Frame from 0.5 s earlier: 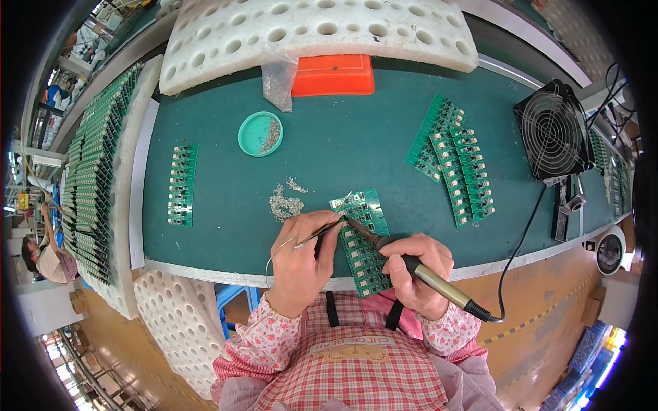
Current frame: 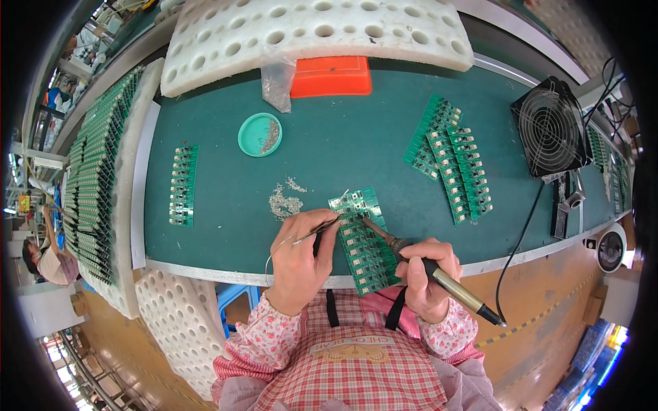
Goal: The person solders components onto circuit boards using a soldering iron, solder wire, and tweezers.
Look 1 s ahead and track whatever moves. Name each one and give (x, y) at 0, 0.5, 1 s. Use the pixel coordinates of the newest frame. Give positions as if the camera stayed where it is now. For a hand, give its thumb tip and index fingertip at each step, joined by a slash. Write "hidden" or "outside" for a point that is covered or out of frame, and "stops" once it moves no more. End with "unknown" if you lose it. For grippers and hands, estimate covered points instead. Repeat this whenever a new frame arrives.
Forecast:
metal tweezers: (317, 230) (272, 231) (313, 232)
thin solder wire: (279, 247) (245, 245) (275, 245)
left hand: (334, 226)/(331, 217) (298, 228)/(295, 222) (328, 225)/(329, 217)
right hand: (405, 257)/(406, 251) (417, 255)/(418, 248) (419, 257)/(413, 248)

